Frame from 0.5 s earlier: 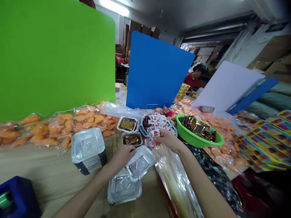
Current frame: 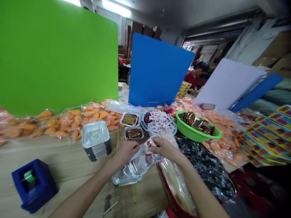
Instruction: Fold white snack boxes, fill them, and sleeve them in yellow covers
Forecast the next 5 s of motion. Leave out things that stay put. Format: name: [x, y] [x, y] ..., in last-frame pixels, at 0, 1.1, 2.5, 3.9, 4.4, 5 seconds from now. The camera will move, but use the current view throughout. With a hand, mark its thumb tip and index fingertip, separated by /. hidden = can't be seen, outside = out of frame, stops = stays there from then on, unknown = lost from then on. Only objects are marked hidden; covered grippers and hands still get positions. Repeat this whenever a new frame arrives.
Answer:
foil tray: [141, 162] [144, 169] [140, 162] [132, 132] stops
foil tray: [126, 175] [126, 175] [126, 175] [126, 175] [123, 164] [123, 166]
small red and white sachets: [152, 151] [142, 171] [141, 164] hidden hidden hidden
gold foil packet: hidden hidden [166, 129] [131, 132] [133, 133] [133, 133]
left hand: [140, 146]/[139, 150] [142, 154]/[141, 158] [137, 149]/[137, 154] [125, 181]/[126, 182] [121, 177]/[128, 174] [123, 181]/[128, 177]
right hand: [148, 149]/[149, 148] [197, 144]/[195, 145] [172, 132]/[170, 129] [135, 139]/[131, 132] [157, 125]/[153, 124] [154, 122]/[153, 120]

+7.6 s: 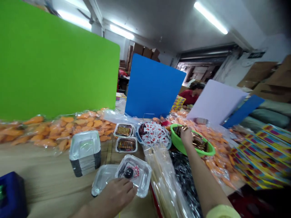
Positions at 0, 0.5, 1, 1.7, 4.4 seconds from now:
foil tray: hidden [125, 172] [121, 172] [136, 176] [127, 162]
foil tray: [105, 180] [105, 180] [105, 180] [111, 185] hidden
gold foil packet: hidden [195, 131] [122, 174] [137, 175] [129, 166]
right hand: [182, 128]/[186, 128] [192, 128]/[193, 126] [125, 186]/[121, 165] [141, 190]/[138, 174] [143, 129]/[145, 130]

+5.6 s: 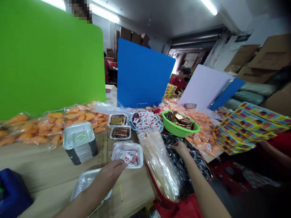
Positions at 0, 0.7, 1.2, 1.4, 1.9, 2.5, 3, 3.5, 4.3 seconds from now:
foil tray: [128, 155] [119, 160] [121, 154] [123, 154] [120, 156] [121, 153] [119, 164] [124, 147] [123, 147]
small red and white sachets: [130, 158] [120, 162] [118, 158] [127, 156] [125, 158] [125, 155] hidden hidden hidden
small black wrapped item: hidden [119, 162] [120, 156] [122, 156] [119, 157] [120, 154] hidden hidden hidden
gold foil packet: hidden hidden hidden hidden hidden [150, 120] [115, 164] [122, 147] [122, 147]
left hand: [116, 170]/[128, 168] [112, 175]/[121, 172] [111, 166]/[113, 166] [112, 163]/[113, 167] [106, 168]/[108, 171] [109, 164]/[111, 167] [108, 176]/[112, 173] [88, 178]/[95, 172] [91, 170]/[95, 174]
right hand: [172, 146]/[175, 147] [125, 179]/[119, 163] [128, 164]/[119, 159] [137, 154]/[133, 144] [170, 114]/[175, 116] [154, 126]/[152, 120] [124, 172]/[115, 165] [128, 154]/[121, 148] [144, 127]/[146, 121]

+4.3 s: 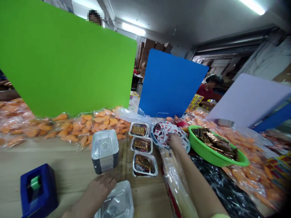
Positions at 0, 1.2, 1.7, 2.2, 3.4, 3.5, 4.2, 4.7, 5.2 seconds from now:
foil tray: [116, 201] [116, 201] [111, 206] [129, 211] [143, 208] [141, 208] [139, 211] [146, 165] [150, 162]
foil tray: hidden hidden hidden outside outside outside outside outside [110, 205]
small red and white sachets: hidden hidden [136, 186] [122, 212] outside outside hidden hidden hidden
gold foil packet: hidden hidden hidden hidden hidden [203, 133] outside [144, 165] [147, 162]
left hand: [110, 184]/[113, 188] [110, 185]/[114, 184] [112, 183]/[113, 183] [128, 182]/[124, 189] [137, 181]/[135, 186] [135, 182]/[133, 188] [138, 182]/[136, 189] [119, 185]/[123, 178] outside

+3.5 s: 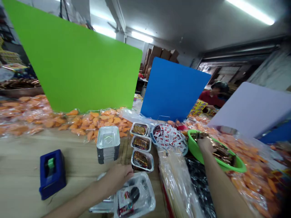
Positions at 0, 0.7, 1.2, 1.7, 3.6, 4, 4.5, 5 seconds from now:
foil tray: [135, 195] [132, 196] [142, 159] [146, 158] [146, 161] stops
foil tray: [103, 197] [103, 197] [103, 197] [109, 189] [131, 172] [141, 190] [137, 195] [142, 196]
small red and white sachets: hidden hidden hidden hidden [155, 147] [137, 186] [134, 191] [137, 189]
gold foil packet: [200, 137] [128, 202] [140, 159] [144, 157] [146, 160] stops
left hand: [131, 173]/[130, 178] [134, 173]/[132, 179] [117, 173]/[121, 169] [103, 209]/[108, 211] [130, 192]/[135, 192] [132, 209]/[142, 215] outside/[139, 217] outside
right hand: [199, 138]/[199, 139] outside/[129, 197] [147, 168]/[140, 159] [144, 171]/[142, 154] [157, 145]/[157, 149] [202, 174]/[198, 170] [204, 173]/[206, 176] [198, 144]/[199, 140]

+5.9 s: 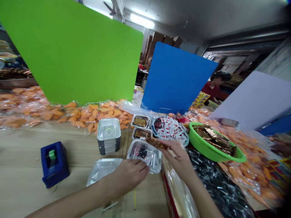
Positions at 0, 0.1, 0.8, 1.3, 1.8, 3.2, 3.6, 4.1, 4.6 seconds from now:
foil tray: [145, 156] [145, 154] [148, 147] stops
foil tray: [104, 171] [104, 171] [104, 171] [104, 171] [104, 171] [126, 173] [130, 182] [142, 195] [142, 202]
small red and white sachets: hidden hidden hidden hidden hidden hidden [173, 123] [145, 194] [132, 199]
gold foil packet: [157, 144] [145, 152] [147, 147] stops
left hand: [144, 173]/[147, 171] [145, 170]/[148, 169] [149, 157]/[149, 158] [124, 166]/[128, 163] [107, 162]/[111, 163] [118, 167]/[116, 174] [126, 163]/[124, 168] [138, 172]/[135, 175] [139, 178]/[137, 182]
right hand: [162, 150]/[159, 140] [155, 158]/[150, 145] [180, 155]/[176, 151] [185, 149]/[182, 146] [171, 130]/[171, 130] [161, 124]/[162, 125] [173, 123]/[172, 127] [160, 175]/[154, 171] [207, 178]/[207, 178]

